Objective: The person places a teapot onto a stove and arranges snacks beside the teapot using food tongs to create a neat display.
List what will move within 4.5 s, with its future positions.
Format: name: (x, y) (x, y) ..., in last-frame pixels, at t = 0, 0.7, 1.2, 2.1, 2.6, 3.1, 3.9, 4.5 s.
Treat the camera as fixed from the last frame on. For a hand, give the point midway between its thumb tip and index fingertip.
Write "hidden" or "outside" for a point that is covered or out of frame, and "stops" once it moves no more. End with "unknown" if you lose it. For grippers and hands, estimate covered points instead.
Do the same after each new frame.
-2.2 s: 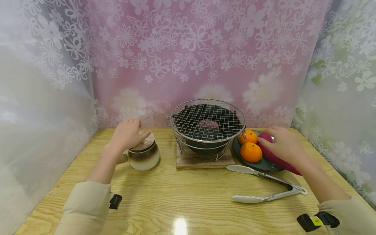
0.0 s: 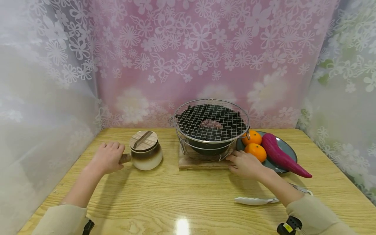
ceramic teapot with wooden lid: (146, 151) (146, 151) (146, 151) (146, 150) (146, 148) (146, 147) (145, 134) (147, 127)
left hand: (127, 159) (127, 159) (128, 159) (128, 160) (130, 159) (129, 158) (128, 147) (129, 140)

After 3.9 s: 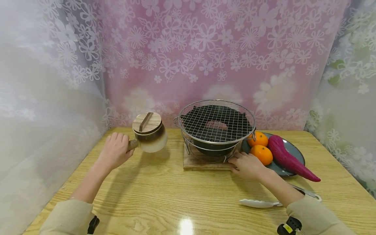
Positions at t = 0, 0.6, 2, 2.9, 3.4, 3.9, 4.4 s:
ceramic teapot with wooden lid: (150, 133) (152, 127) (160, 109) (161, 98) (170, 94) (179, 93) (186, 93)
left hand: (133, 146) (134, 139) (144, 123) (146, 112) (153, 107) (163, 106) (171, 105)
right hand: (234, 166) (235, 167) (235, 166) (236, 166) (237, 168) (239, 172) (241, 173)

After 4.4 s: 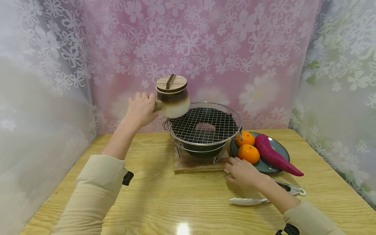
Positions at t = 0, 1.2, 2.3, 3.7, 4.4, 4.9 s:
ceramic teapot with wooden lid: (173, 97) (189, 101) stops
left hand: (159, 108) (176, 109) (179, 111) (181, 140) (182, 163) (184, 167)
right hand: (230, 172) (228, 171) (228, 171) (229, 169) (246, 171) (258, 176)

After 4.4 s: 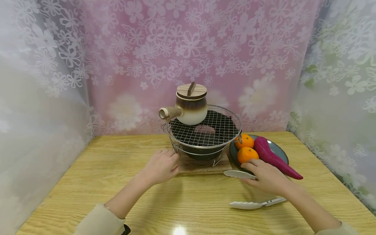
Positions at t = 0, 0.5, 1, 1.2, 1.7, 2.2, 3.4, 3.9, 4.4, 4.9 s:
metal food tongs: (267, 202) (267, 202) (267, 202) (267, 202) (267, 202) (269, 189) (271, 191) (273, 190) (278, 180) (283, 172)
left hand: (181, 165) (183, 170) (188, 173) (188, 174) stops
right hand: (246, 174) (258, 180) (266, 191) (267, 193) (267, 194) (266, 195) (263, 193) (267, 191) (275, 180) (282, 172)

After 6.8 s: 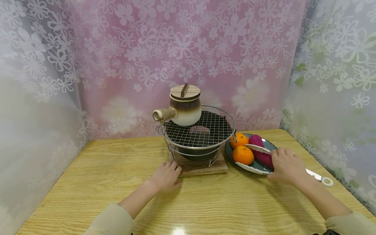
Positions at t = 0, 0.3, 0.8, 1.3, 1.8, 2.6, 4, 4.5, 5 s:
metal food tongs: (274, 164) (274, 164) (275, 162) (281, 160) (286, 156) (295, 145) (272, 132) (244, 132) (228, 130)
orange: (243, 155) (243, 155) (244, 152) (248, 150) (251, 145) (257, 131) (230, 122) (205, 125) (191, 127)
right hand: (275, 167) (275, 167) (277, 162) (282, 160) (287, 157) (295, 146) (272, 135) (245, 133) (231, 129)

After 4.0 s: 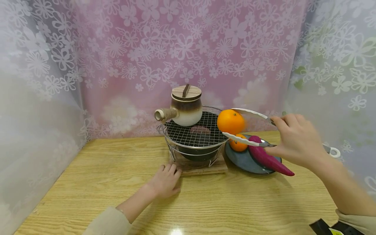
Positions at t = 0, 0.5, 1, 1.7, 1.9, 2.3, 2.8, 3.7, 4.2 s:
metal food tongs: (272, 133) (244, 132) (229, 130) (220, 131) (218, 131) (217, 130) (218, 130) (236, 131) (254, 132)
orange: (231, 123) (206, 125) (192, 127) (185, 129) stops
right hand: (272, 136) (245, 133) (231, 129) (221, 130) (219, 130) (218, 129) (218, 129) (238, 130) (254, 131)

